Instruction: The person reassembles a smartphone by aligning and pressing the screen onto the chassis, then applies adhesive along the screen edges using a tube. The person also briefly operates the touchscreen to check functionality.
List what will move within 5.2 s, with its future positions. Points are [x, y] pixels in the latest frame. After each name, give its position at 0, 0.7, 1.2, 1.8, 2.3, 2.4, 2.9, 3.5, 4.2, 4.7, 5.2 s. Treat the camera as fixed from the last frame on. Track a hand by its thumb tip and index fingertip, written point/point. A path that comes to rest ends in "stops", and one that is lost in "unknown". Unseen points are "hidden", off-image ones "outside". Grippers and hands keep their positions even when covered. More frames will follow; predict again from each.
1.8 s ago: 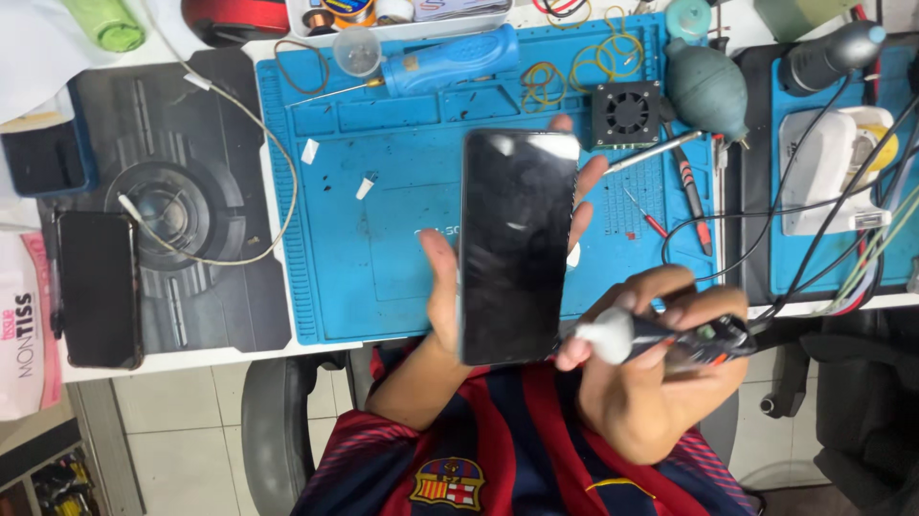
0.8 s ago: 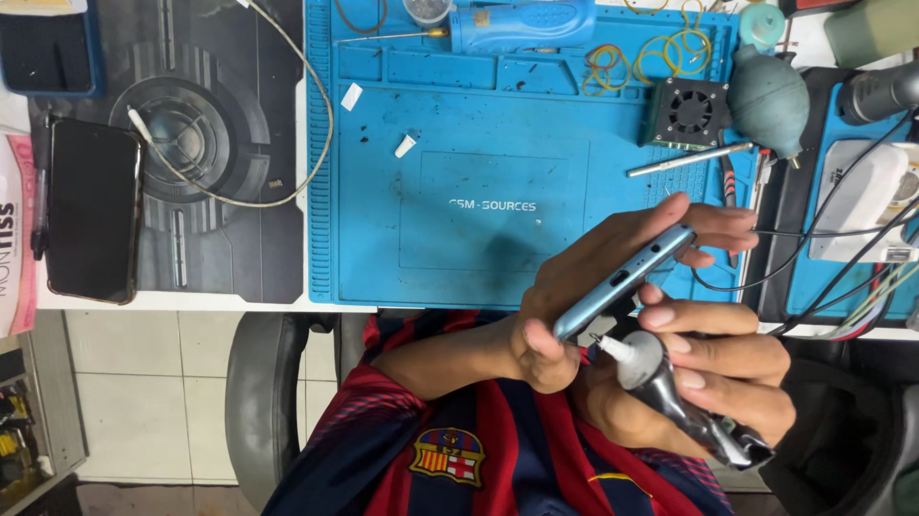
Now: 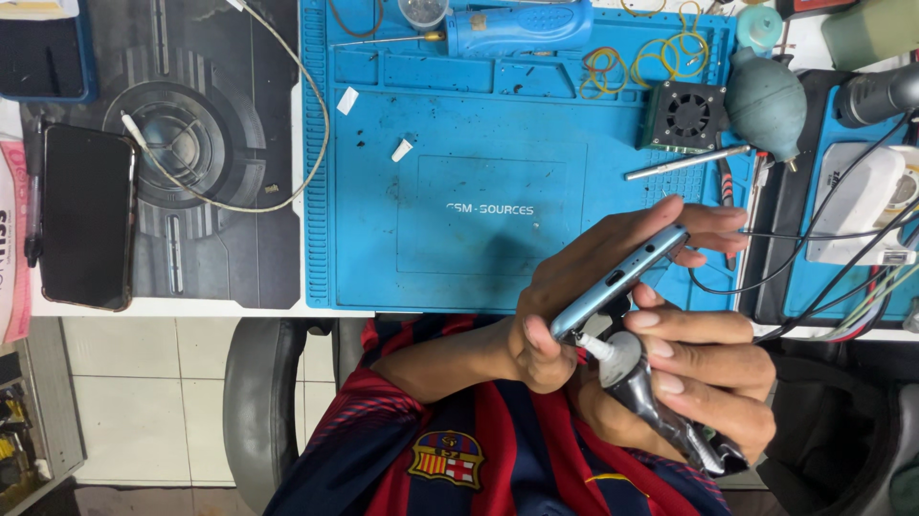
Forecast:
blue-framed smartphone: [617, 284] [619, 293] [613, 292] [616, 297] [615, 302] [616, 302] [617, 307] [615, 309] [619, 315] stops
black adhesive tube with white nozzle: [658, 404] [680, 398] [687, 388] [694, 389] [706, 386] [715, 380] [725, 379] [732, 375] [744, 375] [760, 372] [766, 366]
left hand: [512, 325]/[672, 201] [512, 331]/[673, 207] [510, 335]/[672, 208] [511, 338]/[671, 214] [514, 346]/[670, 216] [514, 346]/[671, 218] [517, 349]/[671, 222] [517, 348]/[670, 229] [526, 354]/[675, 235] [529, 358]/[674, 236] [510, 341]/[660, 234]
right hand: [595, 333]/[683, 364] [617, 321]/[697, 365] [654, 317]/[710, 360] [678, 294]/[719, 346] [697, 295]/[734, 349] [703, 295]/[735, 348] [718, 305]/[742, 352] [730, 298]/[754, 344] [740, 295]/[768, 342] [745, 294]/[782, 341] [755, 302]/[800, 340]

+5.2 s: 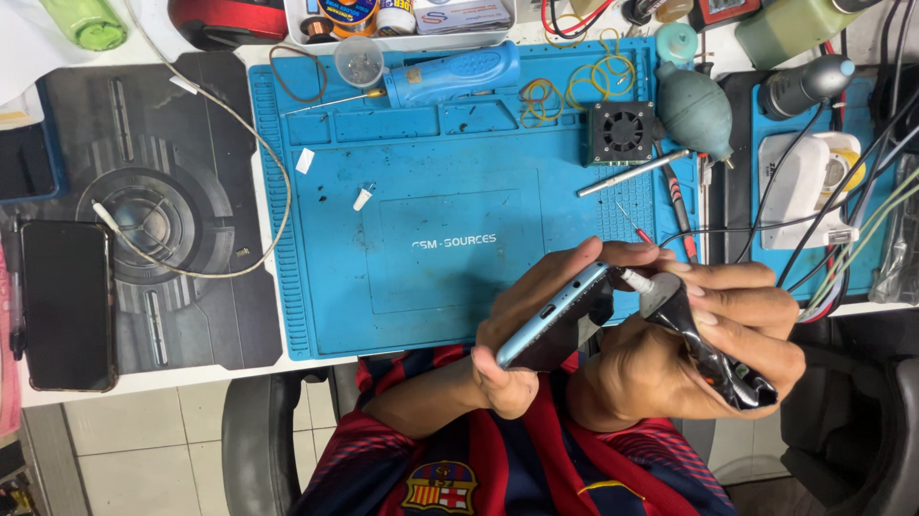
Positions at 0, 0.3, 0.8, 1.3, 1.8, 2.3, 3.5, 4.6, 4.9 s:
blue-framed smartphone: [556, 320] [512, 249] [482, 230] [544, 212] [536, 176] [545, 183] [564, 189] [573, 196] [576, 196]
black adhesive tube with white nozzle: [696, 344] [659, 367] [618, 375] [769, 258] [608, 394] [604, 398] [618, 397] stops
left hand: [463, 354]/[588, 237] [396, 246]/[492, 142] [351, 264]/[416, 144] [368, 240]/[525, 174] [403, 263]/[556, 284] [387, 308]/[555, 279] [362, 296]/[546, 231] [364, 294]/[543, 218] [360, 283]/[551, 229]
right hand: [674, 287]/[724, 316] [633, 346]/[675, 340] [595, 379]/[622, 367] [730, 278]/[764, 249] [569, 350]/[614, 363] [551, 344]/[608, 371] [574, 336]/[624, 364] [582, 331]/[620, 361] [582, 329]/[620, 360]

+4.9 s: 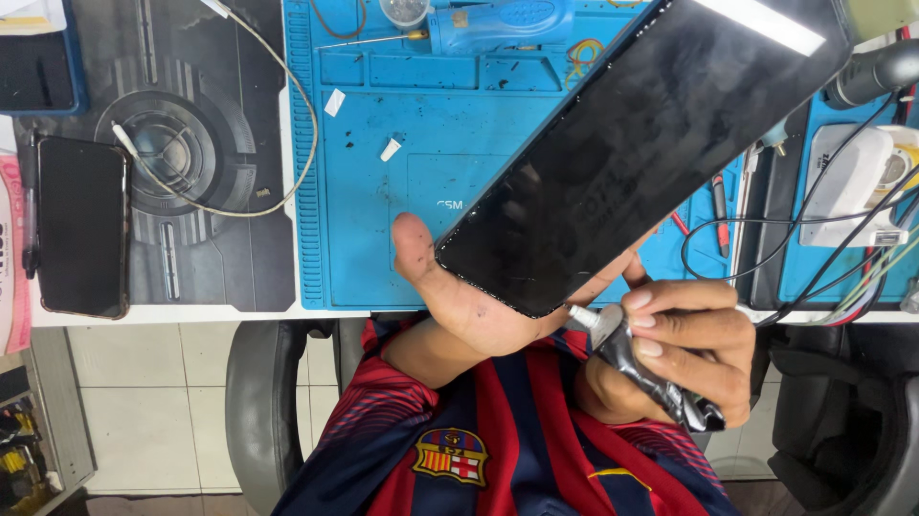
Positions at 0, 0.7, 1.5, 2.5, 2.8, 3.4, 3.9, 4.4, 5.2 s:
blue-framed smartphone: [635, 151] [633, 153] [640, 153] [646, 154] [648, 154] [650, 159] stops
black adhesive tube with white nozzle: [645, 370] [638, 366] [645, 366] [656, 365] [658, 363] [662, 366] [655, 367] [668, 363] [675, 362]
left hand: [387, 225]/[601, 186] [386, 220]/[587, 186] [395, 218]/[579, 166] [399, 209]/[589, 167] [400, 211]/[587, 162] [392, 206]/[567, 166] [391, 208]/[551, 161] [393, 208]/[565, 176] [398, 201]/[569, 149]
right hand: [619, 297]/[657, 333] [612, 298]/[647, 332] [619, 305]/[651, 326] [626, 315]/[660, 326] [631, 317]/[667, 328] [637, 308]/[673, 330] [634, 301]/[666, 331] [654, 312]/[679, 331] [660, 322]/[688, 333]

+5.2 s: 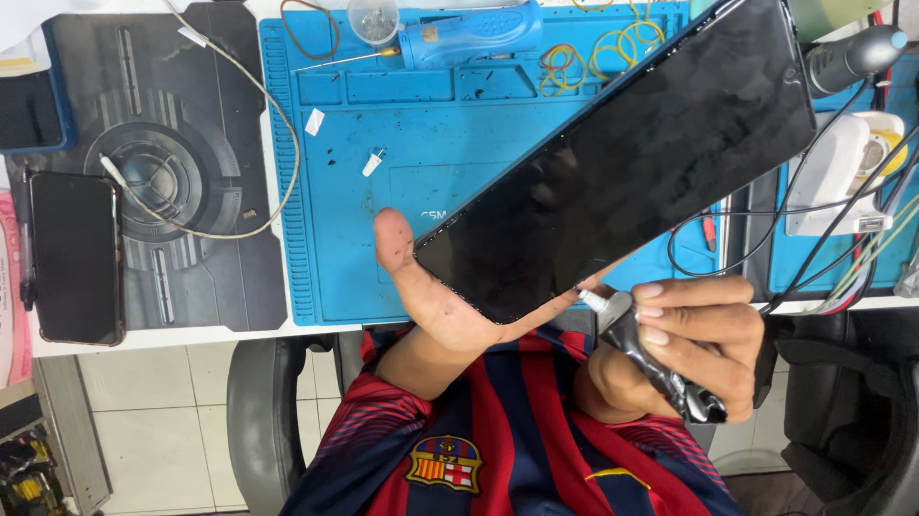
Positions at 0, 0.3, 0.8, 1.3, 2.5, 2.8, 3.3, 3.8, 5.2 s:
blue-framed smartphone: [617, 163] [618, 163] [622, 164] [621, 165] [552, 157] [532, 162] [515, 175] [518, 178] [518, 185]
black adhesive tube with white nozzle: [652, 357] [657, 355] [661, 358] [673, 355] [749, 320] [666, 325] [614, 348] [593, 348] [622, 347]
left hand: [374, 216]/[539, 154] [375, 211]/[539, 152] [378, 208]/[548, 171] [382, 209]/[553, 173] [347, 178]/[483, 151] [365, 161]/[529, 113] [460, 201]/[544, 191] [473, 209]/[552, 191] [352, 178]/[561, 122]
right hand: [634, 318]/[664, 328] [637, 317]/[667, 328] [653, 312]/[675, 330] [668, 296]/[685, 330] [695, 325]/[763, 286] [615, 256]/[677, 278] [599, 267]/[628, 306] [576, 269]/[598, 304] [604, 284]/[647, 306]

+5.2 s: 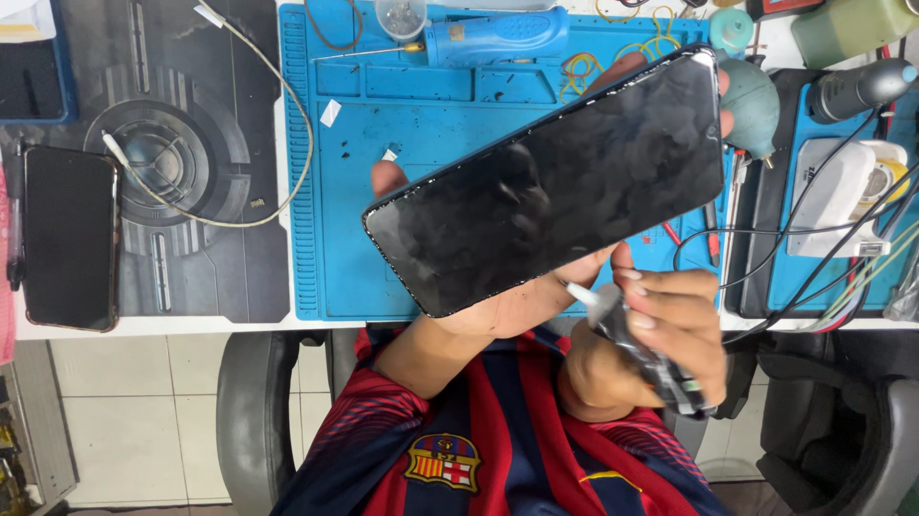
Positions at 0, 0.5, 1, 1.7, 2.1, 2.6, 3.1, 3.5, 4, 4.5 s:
blue-framed smartphone: [549, 183] [491, 146] [512, 152] [527, 171] [528, 169] [522, 169] [519, 171] [521, 173] [525, 179] [528, 184]
black adhesive tube with white nozzle: [640, 351] [723, 260] [696, 311] [679, 326] [643, 336] [624, 330] [620, 326] [631, 323] [632, 328] [636, 332]
left hand: [379, 164]/[596, 123] [321, 129]/[545, 39] [364, 132]/[569, 71] [456, 201]/[587, 146] [495, 213]/[588, 147] [391, 191]/[571, 130] [394, 199]/[563, 139] [371, 193]/[563, 131] [387, 185]/[577, 111] [423, 190]/[591, 111]
right hand: [625, 287]/[667, 312] [745, 283]/[735, 236] [655, 284]/[710, 275] [680, 351]/[758, 257] [621, 283]/[663, 294] [623, 286]/[635, 289] [627, 284]/[634, 283] [633, 284]/[642, 284] [641, 284]/[650, 282] [648, 288]/[658, 285]

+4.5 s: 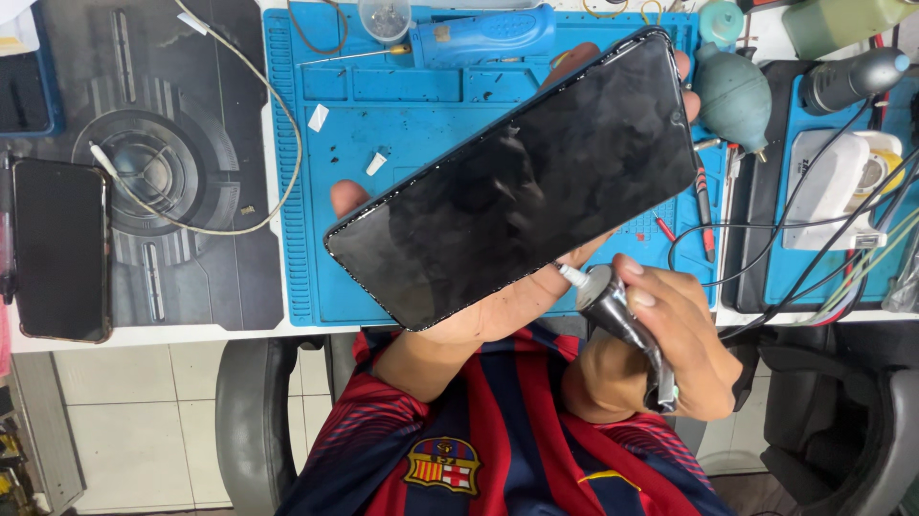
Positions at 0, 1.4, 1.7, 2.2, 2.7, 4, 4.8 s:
blue-framed smartphone: [514, 181] [526, 190] [525, 188] [523, 187] [521, 190] [528, 198] [526, 202]
black adhesive tube with white nozzle: [630, 328] [659, 327] [693, 328] [654, 332] [654, 328] [672, 328] [682, 331]
left hand: [407, 189]/[578, 105] [482, 194]/[578, 135] [463, 190]/[596, 86] [468, 196]/[591, 88] [478, 203]/[590, 122] [472, 190]/[593, 124] [493, 208]/[577, 169]
right hand: [641, 284]/[651, 280] [671, 293]/[682, 287] [663, 329]/[724, 298] [642, 323]/[665, 295] [633, 303]/[667, 285] [653, 308]/[685, 286] [675, 306]/[696, 288]

